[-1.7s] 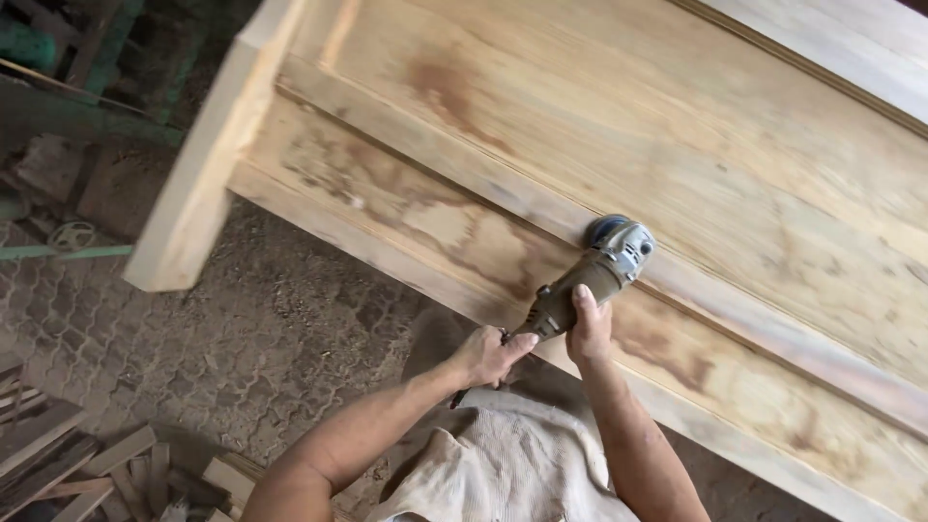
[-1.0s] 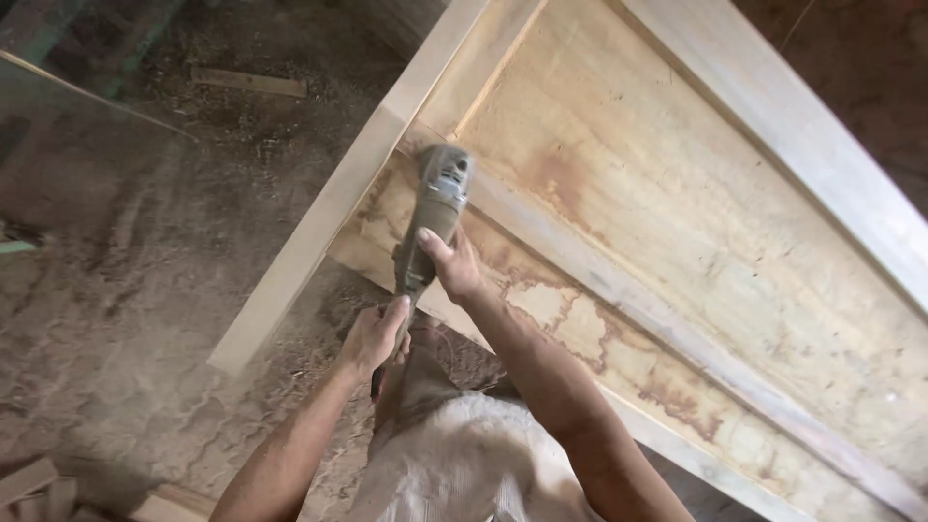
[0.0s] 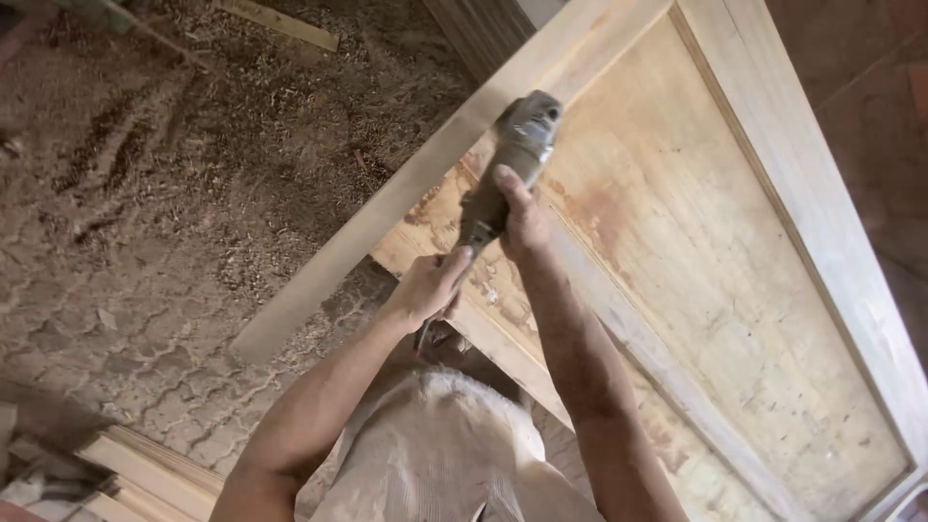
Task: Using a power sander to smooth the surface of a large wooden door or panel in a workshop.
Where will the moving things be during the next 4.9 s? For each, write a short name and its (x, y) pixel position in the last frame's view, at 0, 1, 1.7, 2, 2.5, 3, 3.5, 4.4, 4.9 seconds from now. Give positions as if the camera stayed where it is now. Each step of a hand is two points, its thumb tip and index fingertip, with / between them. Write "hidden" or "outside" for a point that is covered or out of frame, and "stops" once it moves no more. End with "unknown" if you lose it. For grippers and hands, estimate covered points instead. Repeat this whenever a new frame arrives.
olive and silver corded power sander: (508, 171) (599, 383) outside outside outside outside outside (678, 471) (629, 383)
left hand: (476, 253)/(460, 305) (542, 425)/(511, 390) outside outside outside outside outside/(593, 498) (622, 506)/(588, 470) (576, 425)/(535, 427)
right hand: (482, 160)/(479, 162) (605, 391)/(597, 375) outside outside outside outside outside (687, 475)/(669, 456) (634, 384)/(617, 375)

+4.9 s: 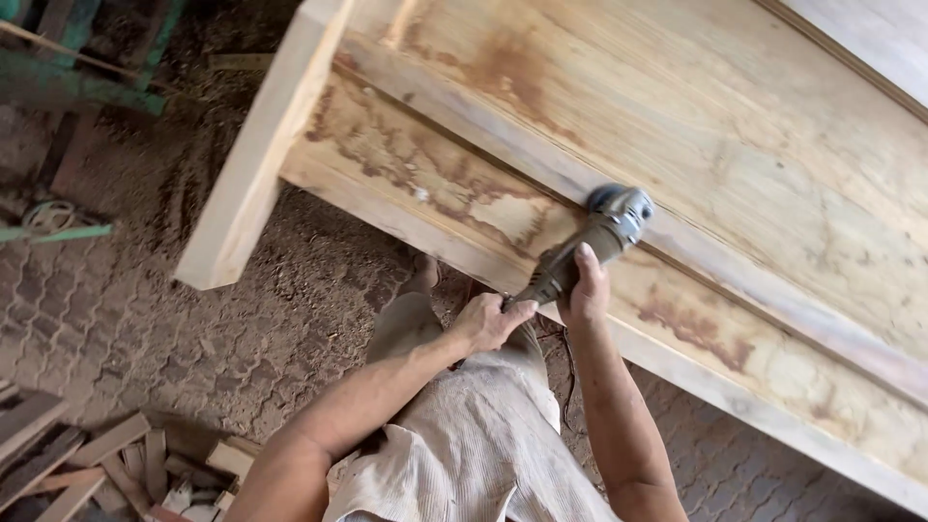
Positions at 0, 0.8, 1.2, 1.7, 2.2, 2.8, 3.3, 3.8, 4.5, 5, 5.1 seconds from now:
olive and silver corded power sander: (587, 248) (331, 93) (328, 118) (345, 115) (449, 203) (761, 336) (606, 260) (353, 129) (693, 315) (776, 347) (725, 314)
left hand: (535, 308)/(507, 328) (329, 188)/(333, 238) (325, 218)/(327, 259) (334, 220)/(331, 263) (407, 276)/(399, 317) (713, 368)/(656, 376) (536, 309)/(512, 327) (325, 211)/(347, 254) (647, 368)/(608, 397) (724, 386)/(669, 383) (671, 360)/(626, 374)
right hand: (586, 243)/(573, 243) (295, 92)/(309, 97) (277, 121)/(297, 116) (301, 122)/(315, 129) (426, 206)/(439, 195) (760, 326)/(738, 318) (591, 266)/(593, 258) (325, 138)/(357, 139) (677, 309)/(674, 300) (767, 340)/(756, 324) (712, 312)/(709, 300)

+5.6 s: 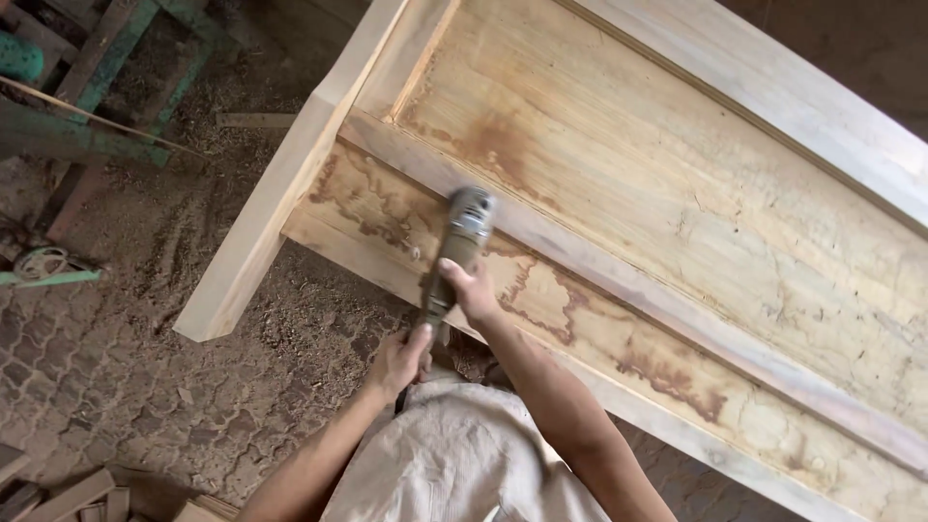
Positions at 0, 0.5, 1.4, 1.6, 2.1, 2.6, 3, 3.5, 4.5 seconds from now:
olive and silver corded power sander: (457, 257) (479, 257) (568, 147) (512, 58) (468, 25) (425, 119) (416, 154) (517, 224) (690, 282)
left hand: (433, 324)/(431, 360) (457, 334)/(469, 343) (541, 212)/(529, 249) (495, 131)/(487, 178) (460, 106)/(455, 150) (413, 193)/(423, 229) (403, 220)/(419, 256) (487, 287)/(486, 329) (641, 331)/(605, 348)
right hand: (428, 265)/(441, 246) (472, 268)/(469, 259) (551, 156)/(551, 153) (499, 63)/(498, 74) (451, 27)/(458, 48) (396, 132)/(413, 136) (386, 166)/(409, 167) (501, 233)/(512, 231) (673, 286)/(670, 281)

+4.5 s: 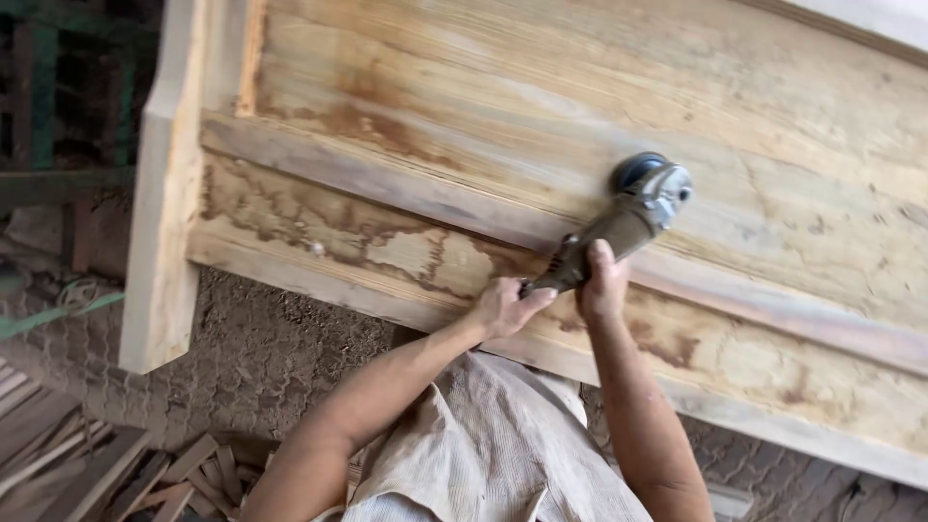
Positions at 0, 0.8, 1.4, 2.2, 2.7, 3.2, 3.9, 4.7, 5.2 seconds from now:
olive and silver corded power sander: (615, 231) (269, 7) outside (810, 126) outside outside (267, 10) outside outside
left hand: (558, 299)/(529, 318) (278, 112)/(301, 158) (392, 86)/(420, 139) (731, 193)/(684, 226) (374, 91)/(386, 144) (288, 76)/(308, 130) (293, 129)/(304, 172) (282, 94)/(292, 136) (278, 97)/(293, 142)
right hand: (592, 240)/(596, 231) (220, 26)/(261, 35) outside/(379, 13) (792, 139)/(777, 137) (344, 3)/(353, 8) outside (245, 3)/(264, 20) outside outside

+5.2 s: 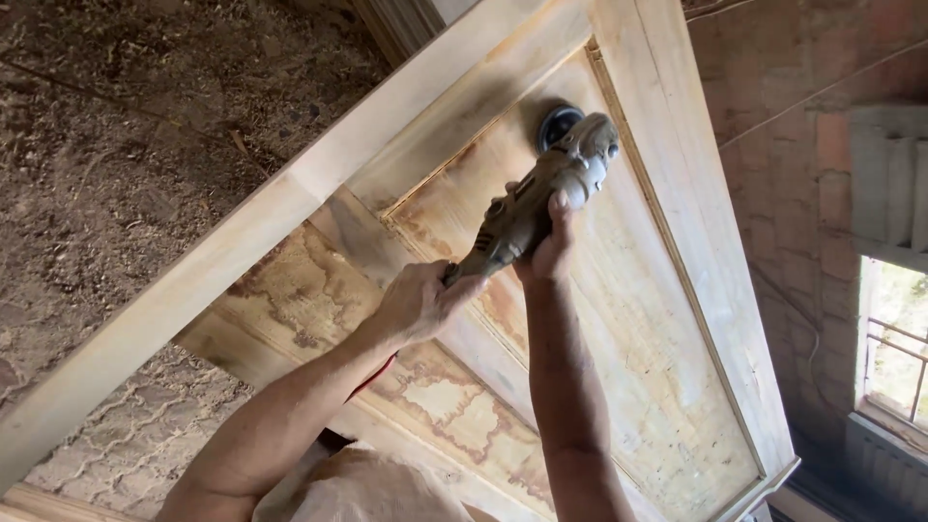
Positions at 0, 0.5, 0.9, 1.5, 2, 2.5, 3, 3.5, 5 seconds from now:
olive and silver corded power sander: (544, 191) (554, 156) (534, 172) (448, 248) (409, 283) (436, 328) (417, 295) (491, 354) (576, 169)
left hand: (482, 281)/(447, 305) (502, 240)/(469, 270) (478, 264)/(442, 292) (391, 341)/(370, 366) (349, 379)/(329, 408) (354, 423)/(343, 439) (346, 390)/(326, 409) (406, 413)/(369, 432) (504, 249)/(490, 290)
right hand: (560, 190)/(529, 176) (575, 146)/(543, 142) (544, 166)/(517, 165) (446, 243)/(438, 234) (392, 287)/(391, 279) (433, 345)/(428, 320) (401, 314)/(402, 301) (498, 353)/(489, 340) (574, 178)/(563, 162)

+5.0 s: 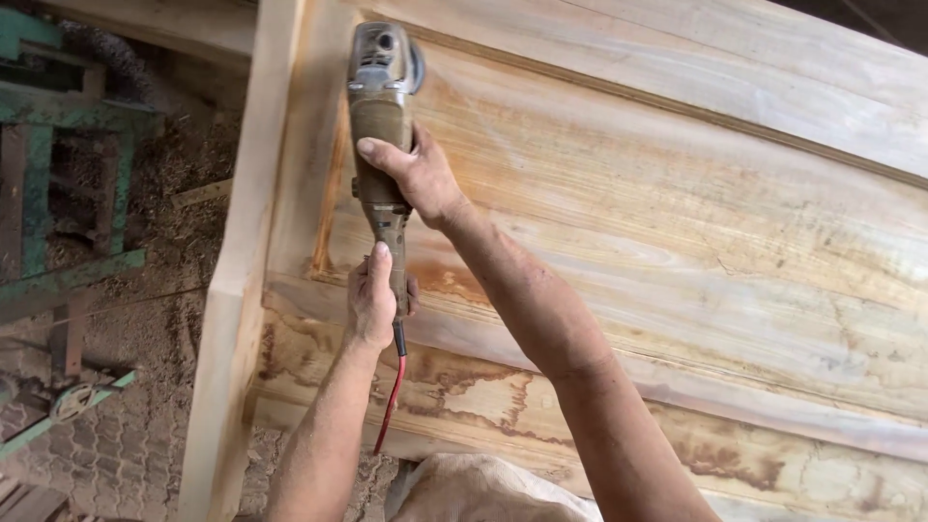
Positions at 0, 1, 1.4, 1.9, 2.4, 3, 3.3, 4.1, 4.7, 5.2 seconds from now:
olive and silver corded power sander: (380, 133) outside (912, 304) (453, 172) (552, 215) outside outside (425, 202) (384, 208) (390, 253)
left hand: (379, 244)/(405, 284) (898, 380)/(850, 403) (835, 371)/(773, 388) (447, 277)/(457, 316) (521, 312)/(525, 351) (858, 386)/(833, 405) (914, 421)/(845, 432) (419, 305)/(437, 335) (402, 303)/(427, 346) (407, 348)/(443, 384)
right hand: (349, 151)/(368, 137) outside (904, 306)/(879, 301) (433, 194)/(437, 175) (532, 231)/(530, 216) outside outside (394, 226)/(402, 206) (349, 233)/(368, 215) (364, 284)/(377, 253)

